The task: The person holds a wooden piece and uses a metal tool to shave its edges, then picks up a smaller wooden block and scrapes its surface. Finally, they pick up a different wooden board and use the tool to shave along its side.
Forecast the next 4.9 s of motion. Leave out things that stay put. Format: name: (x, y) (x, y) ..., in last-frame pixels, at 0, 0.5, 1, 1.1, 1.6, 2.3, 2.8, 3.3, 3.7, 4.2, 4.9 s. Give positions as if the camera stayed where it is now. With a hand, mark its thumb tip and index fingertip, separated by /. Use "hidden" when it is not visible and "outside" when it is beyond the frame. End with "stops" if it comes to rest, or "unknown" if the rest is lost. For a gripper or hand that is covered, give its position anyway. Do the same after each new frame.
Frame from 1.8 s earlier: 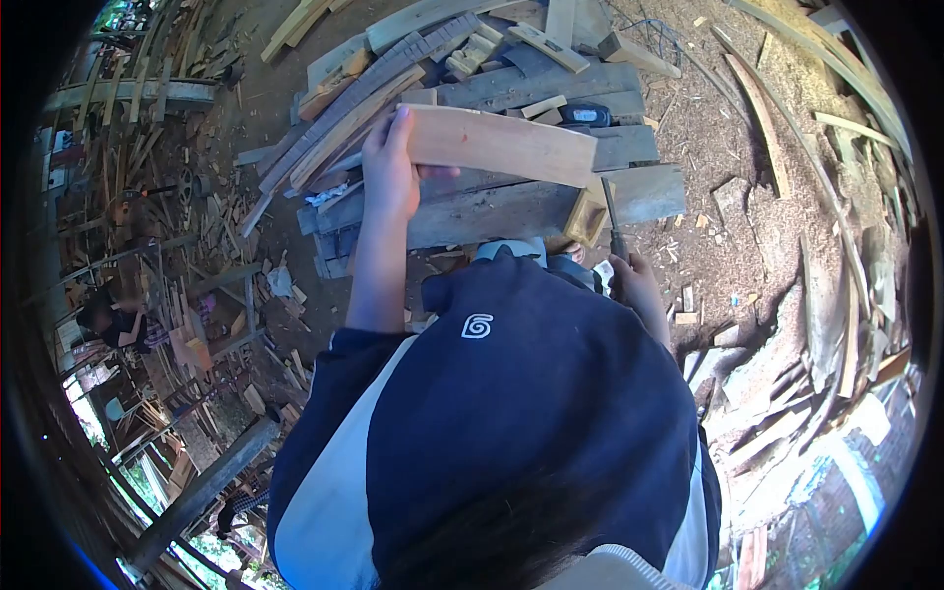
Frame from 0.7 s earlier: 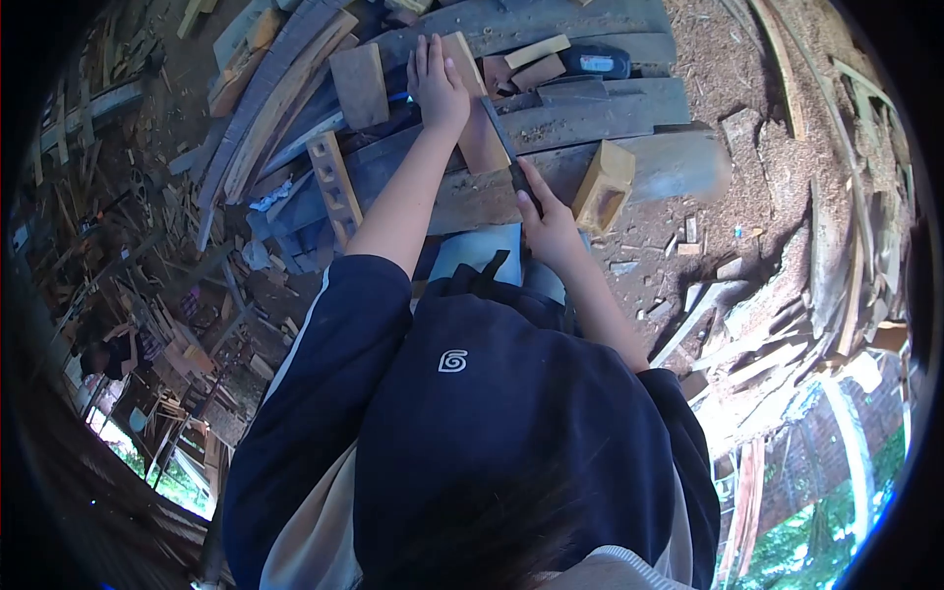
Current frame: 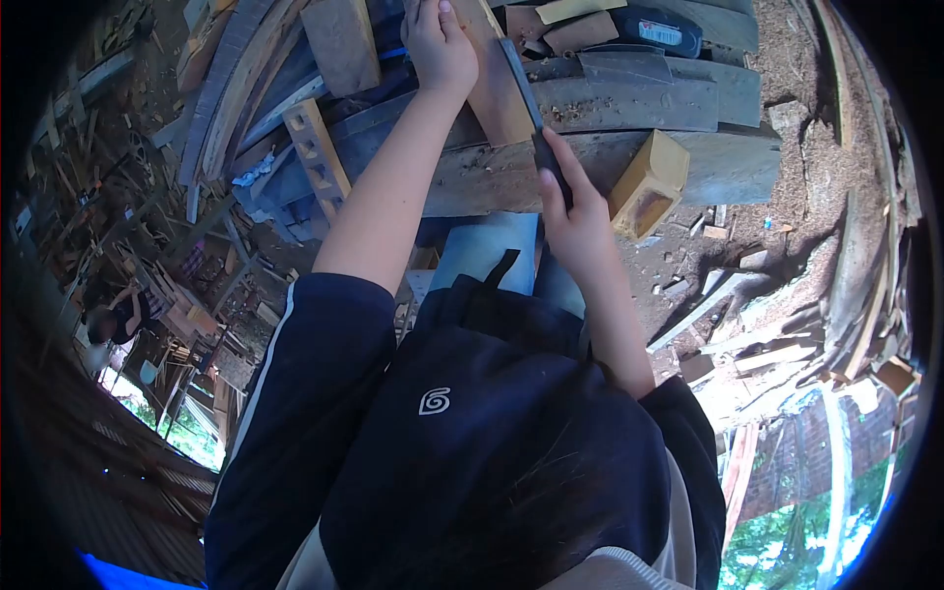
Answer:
light brown wooden board: (491, 77) (495, 75) (495, 75) (496, 74) (497, 74) (491, 64) (495, 63) (496, 62) (489, 55) (502, 73) (509, 90)
metal file with black handle: (535, 121) (541, 120) (545, 112) (545, 112) (550, 108) (539, 87) (549, 99) (540, 91) (525, 65) (553, 122) (558, 140)
left hand: outside outside outside outside (443, 6)/outside (440, 1)/outside (437, 2)/outside (437, 7)/outside (434, 1)/outside (454, 26)/outside (465, 24)/outside
right hand: (541, 171)/(549, 128) (551, 172)/(556, 129) (556, 162)/(561, 119) (554, 161)/(557, 120) (559, 162)/(563, 120) (550, 136)/(554, 96) (561, 154)/(564, 107) (547, 135)/(547, 86) (540, 115)/(538, 68) (567, 181)/(568, 133) (568, 195)/(572, 147)

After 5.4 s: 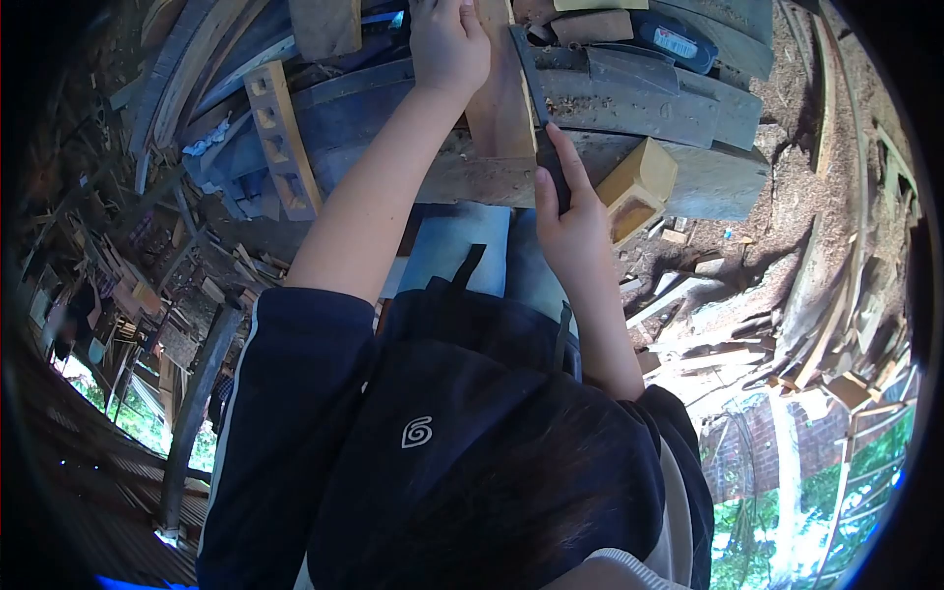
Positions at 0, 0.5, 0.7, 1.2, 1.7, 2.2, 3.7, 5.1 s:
metal file with black handle: (543, 117) (547, 135) (543, 114) (543, 135) (540, 127) (546, 131) (538, 111) (544, 102)
right hand: (542, 178)/(554, 130) (546, 193)/(555, 147) (541, 175)/(553, 127) (544, 192)/(551, 152) (536, 182)/(548, 139) (547, 187)/(554, 148) (534, 169)/(547, 124) (545, 159)/(557, 111)

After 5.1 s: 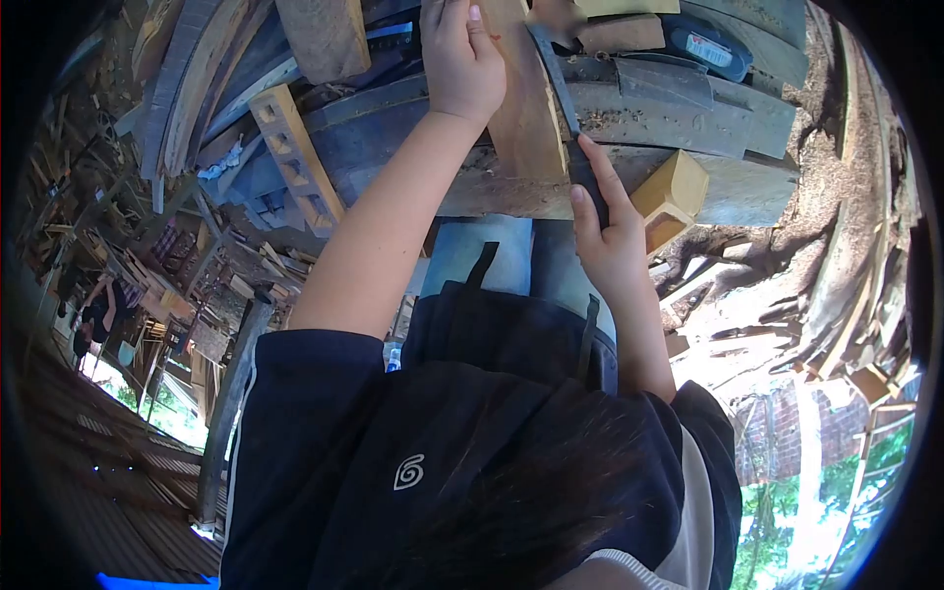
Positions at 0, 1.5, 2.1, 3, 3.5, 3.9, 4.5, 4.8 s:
light brown wooden board: (519, 93) (516, 78) (518, 69) (518, 69) (515, 69) (514, 66) (506, 62) (514, 68)
metal file with black handle: (572, 125) (566, 126) (565, 103) (556, 69) (555, 68) (553, 58) (533, 84) (563, 88)
right hand: (575, 187)/(587, 135) (585, 172)/(577, 133) (583, 152)/(575, 111) (570, 125)/(564, 85) (567, 121)/(564, 77) (562, 114)/(568, 68) (542, 131)/(552, 82) (569, 154)/(579, 102)

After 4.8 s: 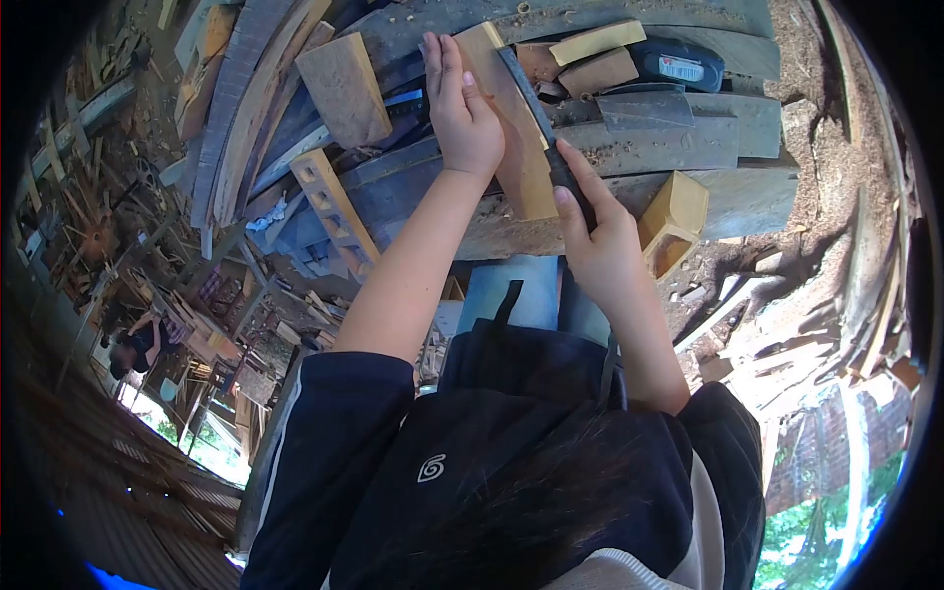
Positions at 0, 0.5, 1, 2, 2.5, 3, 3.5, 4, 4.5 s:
light brown wooden board: (509, 122) hidden hidden (506, 122) (507, 122) (507, 124) (518, 147) stops
metal file with black handle: (547, 136) (530, 89) (551, 137) (528, 103) (556, 159) (554, 154) (554, 154) (555, 164) (557, 172)
right hand: (560, 193)/(563, 146) (541, 143)/(544, 99) (564, 196)/(567, 146) (538, 163)/(538, 112) (564, 214)/(567, 163) (562, 212)/(567, 161) (559, 209)/(567, 159) (558, 218)/(565, 167) (559, 227)/(568, 176)

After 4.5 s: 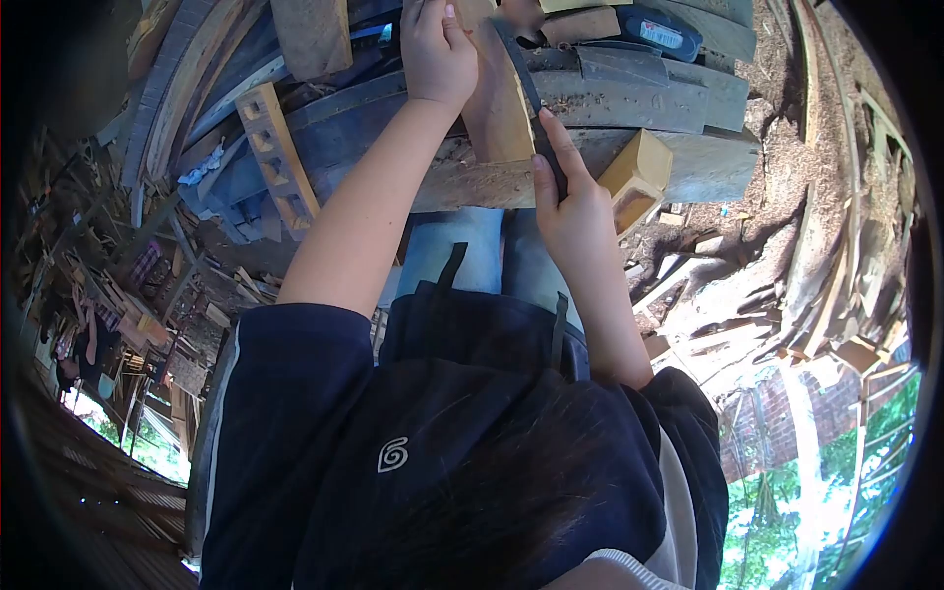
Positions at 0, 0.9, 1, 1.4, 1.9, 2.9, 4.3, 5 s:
light brown wooden board: (488, 78) (485, 75) (485, 70) (484, 64) (484, 68) (488, 78) (480, 99) (486, 92)
metal file with black handle: (535, 106) (536, 100) (534, 101) (546, 82) (542, 146) (557, 220) (557, 226) (548, 186)
right hand: (533, 162)/(546, 112) (535, 154)/(546, 110) (535, 153)/(544, 111) (552, 125)/(559, 84) (553, 200)/(545, 159) (568, 274)/(572, 233) (553, 273)/(564, 238) (546, 241)/(558, 201)

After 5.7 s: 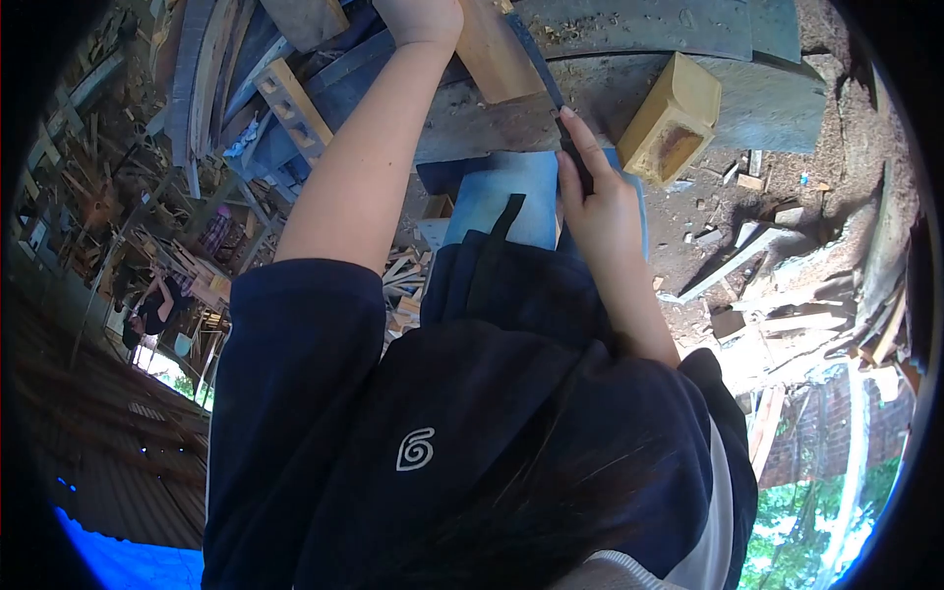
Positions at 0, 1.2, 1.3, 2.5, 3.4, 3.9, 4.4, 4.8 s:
light brown wooden board: (487, 32) (485, 26) (487, 25) (482, 20) (484, 21) (479, 14) stops
metal file with black handle: (555, 99) (595, 122) (586, 130) (583, 155) (606, 160) (618, 156) (603, 153) (616, 154)
right hand: (558, 162)/(566, 115) (593, 180)/(605, 137) (586, 190)/(599, 146) (582, 218)/(591, 178) (598, 220)/(611, 180) (609, 220)/(622, 180) (598, 215)/(612, 173) (604, 217)/(621, 176)

